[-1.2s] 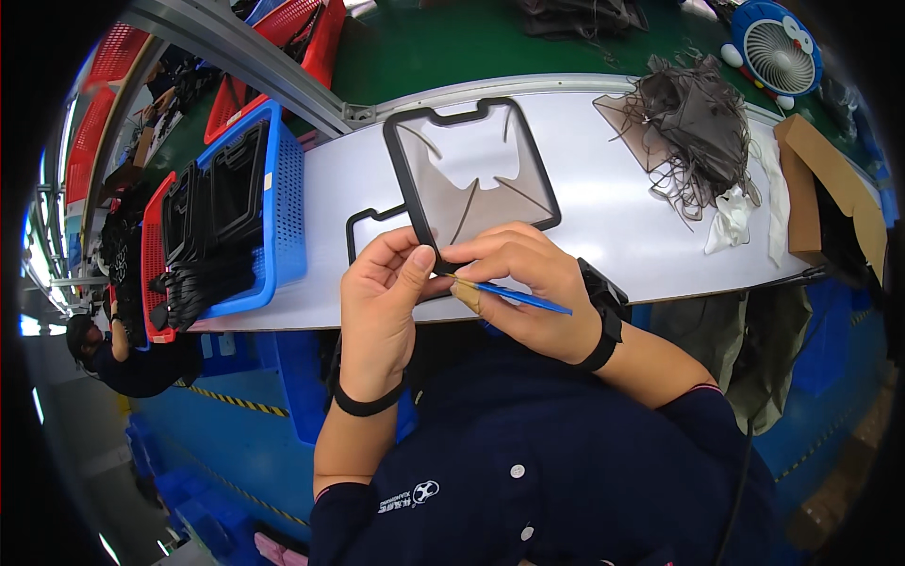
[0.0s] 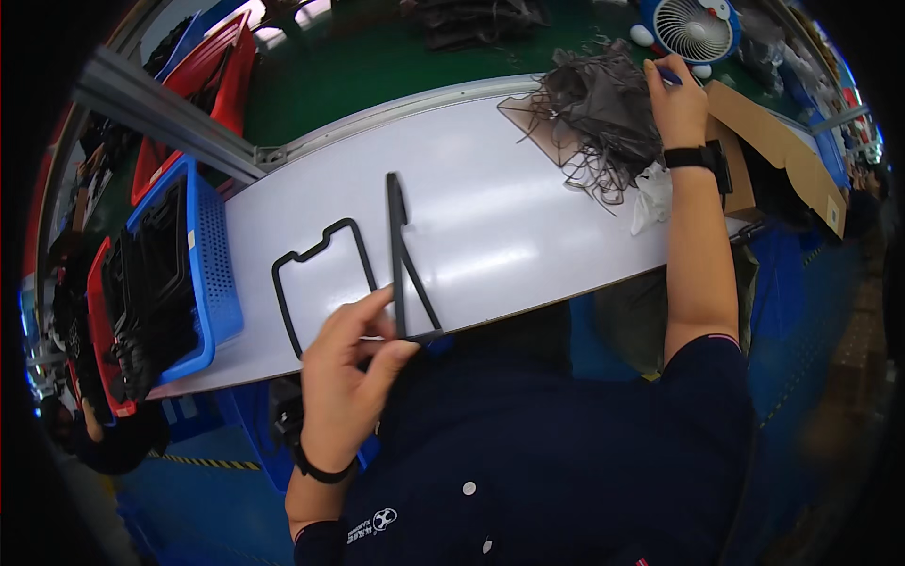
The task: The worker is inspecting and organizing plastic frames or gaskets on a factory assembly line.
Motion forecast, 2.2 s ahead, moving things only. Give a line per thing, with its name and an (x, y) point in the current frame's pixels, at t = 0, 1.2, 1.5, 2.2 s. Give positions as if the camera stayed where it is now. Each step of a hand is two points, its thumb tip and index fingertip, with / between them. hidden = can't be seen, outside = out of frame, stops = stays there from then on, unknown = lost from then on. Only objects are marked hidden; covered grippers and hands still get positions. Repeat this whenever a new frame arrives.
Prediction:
black plastic frame: (409, 262) (320, 295) (304, 297) (304, 297)
black plastic frame with mesh remnant: hidden hidden outside (436, 235)
blue trimming knife: (667, 75) (435, 127) (467, 151) (545, 219)
left hand: (403, 343)/(393, 304) (296, 348)/(269, 322) (324, 348)/(303, 314) (403, 299)/(388, 268)
right hand: (641, 62)/(649, 63) (405, 133)/(412, 112) outside (514, 236)/(504, 199)

